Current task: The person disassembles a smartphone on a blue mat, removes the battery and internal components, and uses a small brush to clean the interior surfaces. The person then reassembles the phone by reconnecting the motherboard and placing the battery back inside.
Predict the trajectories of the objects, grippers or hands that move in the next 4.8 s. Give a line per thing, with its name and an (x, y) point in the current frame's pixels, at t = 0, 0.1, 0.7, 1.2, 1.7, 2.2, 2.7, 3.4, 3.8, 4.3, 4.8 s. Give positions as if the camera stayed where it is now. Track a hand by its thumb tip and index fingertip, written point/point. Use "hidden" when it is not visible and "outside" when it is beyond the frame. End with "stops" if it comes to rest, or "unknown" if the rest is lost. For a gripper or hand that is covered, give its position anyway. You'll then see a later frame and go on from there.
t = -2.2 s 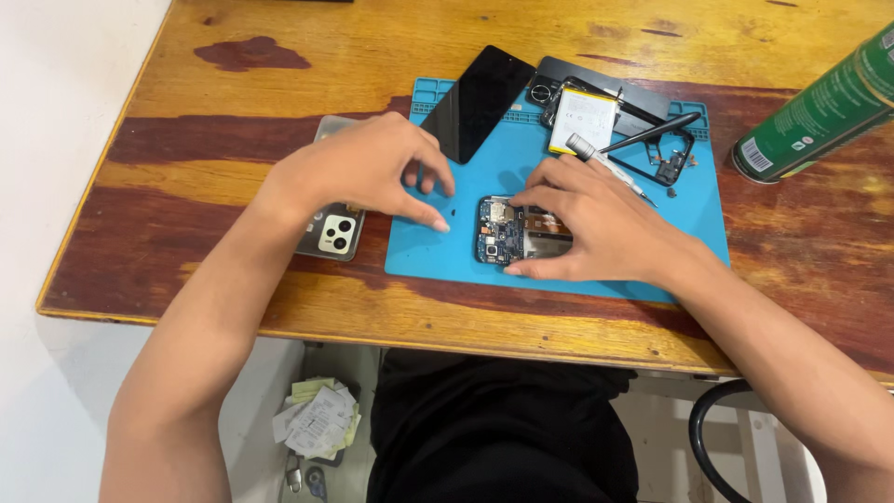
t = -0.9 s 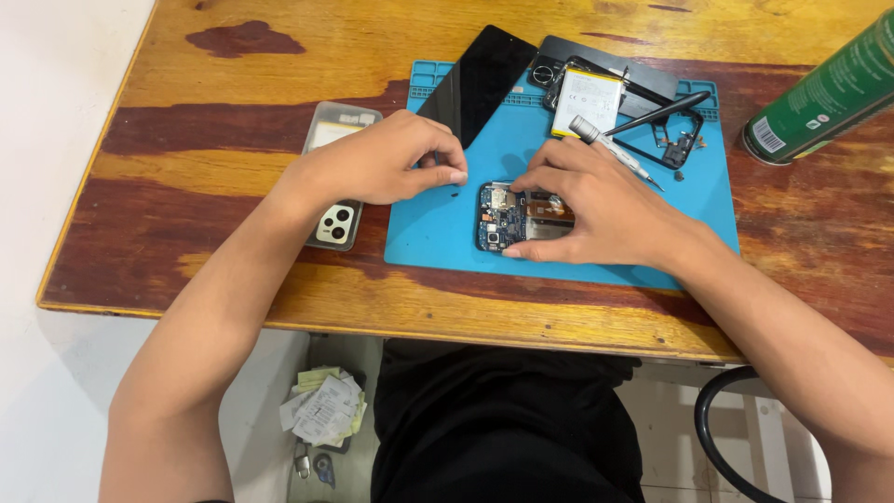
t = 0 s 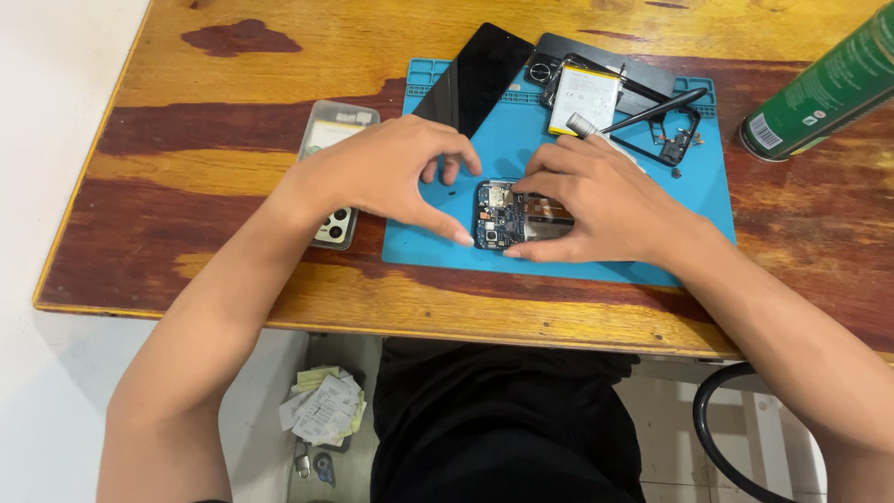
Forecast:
blue phone motherboard: (499, 215) (499, 218) (495, 203) (478, 187) (491, 145) (491, 200) (497, 201) stops
left hand: (458, 248)/(468, 175) (465, 261)/(477, 186) (475, 249)/(484, 176) (454, 225)/(461, 155) (462, 177)/(480, 138) (469, 234)/(473, 175) (479, 238)/(482, 175) (480, 243)/(487, 177) (483, 239)/(485, 181) (481, 238)/(489, 178) (473, 241)/(487, 166)
right hand: (515, 262)/(523, 192) (515, 259)/(525, 195) (512, 248)/(529, 208) (517, 249)/(522, 192) (522, 250)/(529, 202) (526, 250)/(536, 202) (524, 250)/(539, 205) (526, 249)/(536, 201) (522, 250)/(536, 201) (525, 248)/(534, 198) (523, 242)/(537, 199)

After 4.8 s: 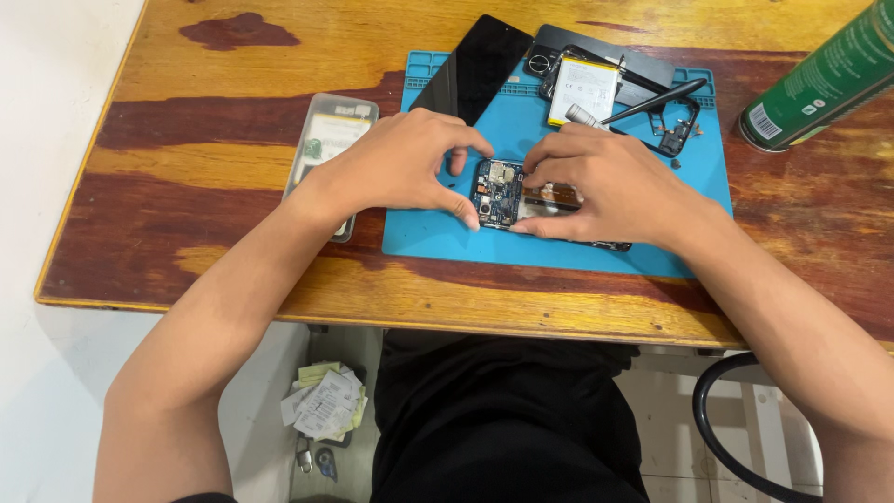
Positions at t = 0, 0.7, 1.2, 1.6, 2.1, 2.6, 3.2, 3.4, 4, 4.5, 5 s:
left hand: (473, 233)/(486, 157) (478, 217)/(488, 160) (479, 218)/(497, 158) (478, 221)/(497, 168) (488, 229)/(503, 174) (492, 240)/(504, 184) (479, 228)/(476, 191) (483, 233)/(488, 189) (483, 247)/(495, 203) (492, 252)/(501, 202) (493, 254)/(499, 204)
right hand: (523, 234)/(537, 190) (522, 226)/(538, 187) (524, 223)/(536, 188) (525, 218)/(534, 189) (529, 225)/(532, 184) (529, 223)/(531, 179) (530, 225)/(531, 180) (531, 228)/(532, 180) (536, 249)/(527, 211) (535, 253)/(524, 213) (538, 237)/(526, 192)

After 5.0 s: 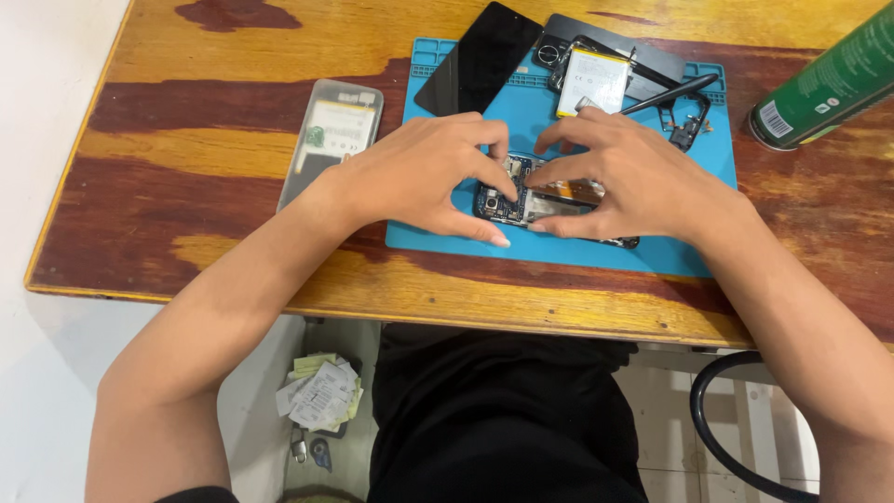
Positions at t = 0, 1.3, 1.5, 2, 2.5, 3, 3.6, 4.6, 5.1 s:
opened smartphone chassis: (556, 201) (553, 201) (558, 201) (592, 176) (587, 178) (584, 182) (587, 181) (596, 174) (585, 188)
blue phone motherboard: (503, 190) (502, 188) (506, 189) hidden hidden hidden hidden hidden (523, 169)
left hand: (498, 252)/(505, 200) (471, 231)/(485, 147) (479, 227)/(490, 150) (501, 144)/(509, 124) (498, 146)/(505, 128) (501, 147)/(512, 132) (503, 147)/(511, 135) (503, 132)/(509, 124) (491, 166)/(500, 153)
right hand: (543, 234)/(532, 188) (529, 248)/(520, 190) (536, 238)/(521, 191) (604, 134)/(555, 142) (596, 132)/(541, 141) (608, 136)/(541, 139) (611, 134)/(534, 139) (624, 108)/(529, 134) (575, 201)/(552, 171)

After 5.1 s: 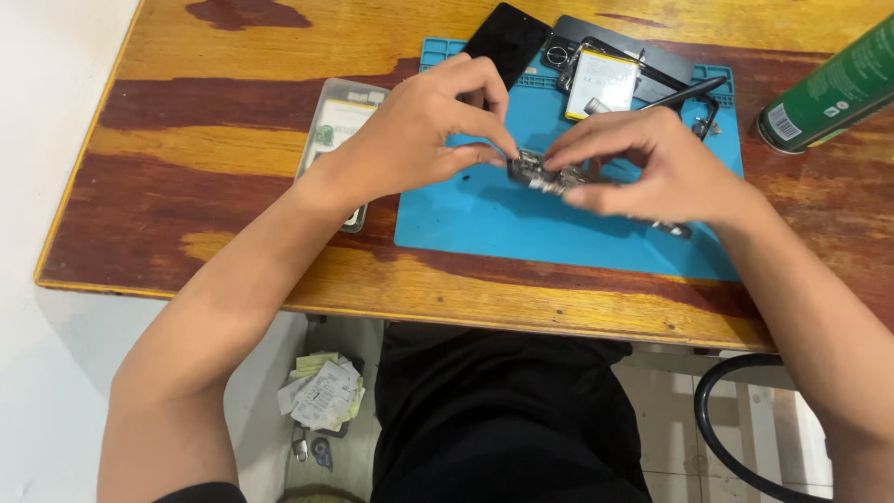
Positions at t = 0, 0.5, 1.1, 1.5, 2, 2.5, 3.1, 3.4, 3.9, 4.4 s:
opened smartphone chassis: (594, 190) (573, 206) (573, 202) (571, 199) (572, 200) (575, 198) (569, 201) (570, 203) (559, 209) (572, 203)
blue phone motherboard: (532, 170) (522, 197) (519, 198) (517, 195) (517, 196) (519, 194) (516, 196) (516, 195) (514, 194) (522, 192)
left hand: (500, 167)/(510, 154) (500, 230)/(520, 182) (507, 238)/(526, 174) (502, 228)/(526, 190) (501, 229)/(525, 191) (502, 228)/(528, 187) (498, 228)/(532, 167) (497, 228)/(529, 168) (496, 227)/(522, 174) (505, 225)/(531, 183)
right hand: (583, 203)/(560, 173) (559, 244)/(534, 200) (562, 234)/(552, 190) (554, 230)/(549, 186) (563, 224)/(548, 187) (557, 221)/(549, 186) (552, 218)/(551, 186) (545, 236)/(547, 185) (534, 261)/(560, 198) (557, 252)/(551, 189)

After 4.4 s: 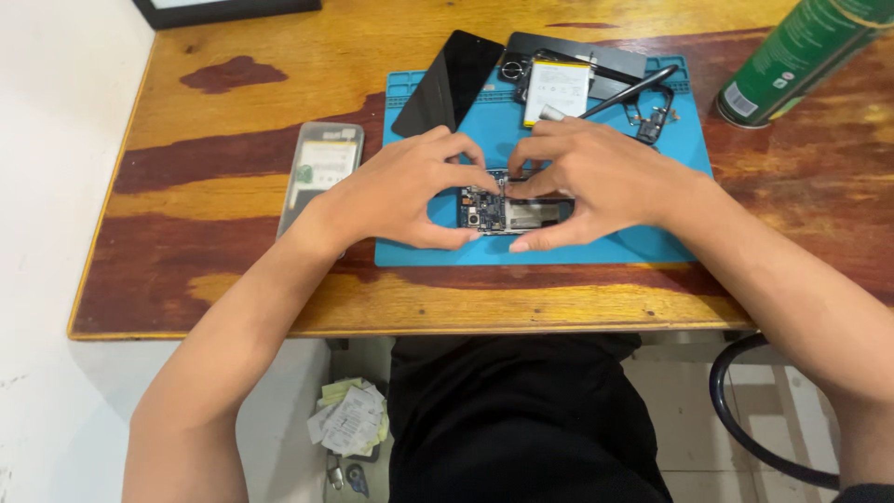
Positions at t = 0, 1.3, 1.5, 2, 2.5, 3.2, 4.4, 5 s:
opened smartphone chassis: (531, 207) (543, 203) (549, 199) (539, 205) (537, 209) (543, 205) stops
left hand: (472, 237)/(490, 194) (494, 255)/(501, 195) (492, 257)/(500, 194) (481, 224)/(474, 163) (487, 220)/(477, 172) (487, 197)/(488, 164) (477, 176)/(471, 166) (477, 178)/(475, 166)
right hand: (521, 256)/(510, 197) (560, 141)/(562, 124) (559, 138)/(561, 124) (523, 184)/(517, 168) (521, 179)/(519, 170) (553, 174)/(541, 167) (541, 177)/(529, 168) (535, 180)/(525, 167)

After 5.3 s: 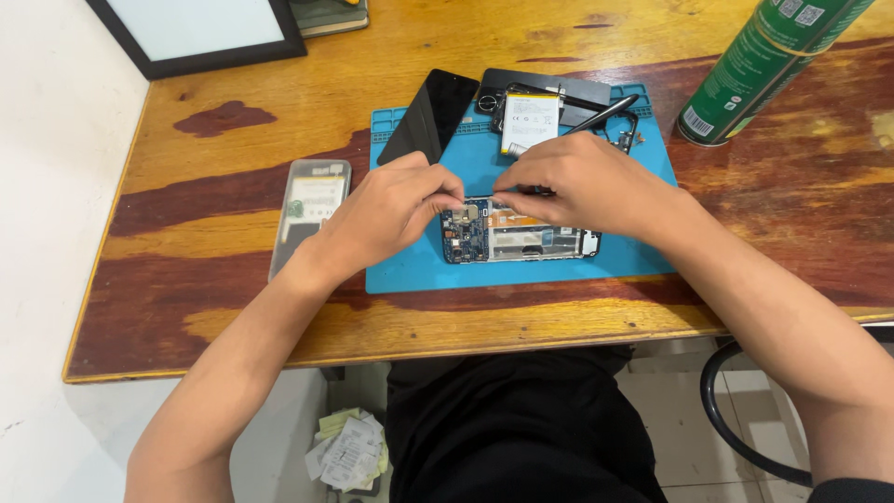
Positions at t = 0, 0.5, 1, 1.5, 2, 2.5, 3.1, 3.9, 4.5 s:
opened smartphone chassis: (520, 229) (520, 224) (521, 223) (521, 222) (497, 213) (492, 203) (461, 236) (462, 244) (460, 244)
blue phone motherboard: (465, 232) (466, 226) (466, 224) (465, 224) (441, 195) (443, 190) (436, 186) (434, 193) (433, 193)
left hand: (457, 204)/(454, 193) (457, 190)/(462, 178) (464, 203)/(463, 187) (463, 204)/(464, 181) (454, 174)/(458, 170) (452, 176)/(460, 162) (452, 177)/(456, 158) (454, 178)/(459, 173) (455, 177)/(458, 172)
right hand: (502, 205)/(503, 192) (496, 201)/(504, 185) (497, 196)/(503, 187) (508, 202)/(507, 191) (496, 182)/(494, 181) (497, 174)/(488, 154) (488, 198)/(474, 201) (477, 196)/(473, 209) (470, 190)/(462, 192)

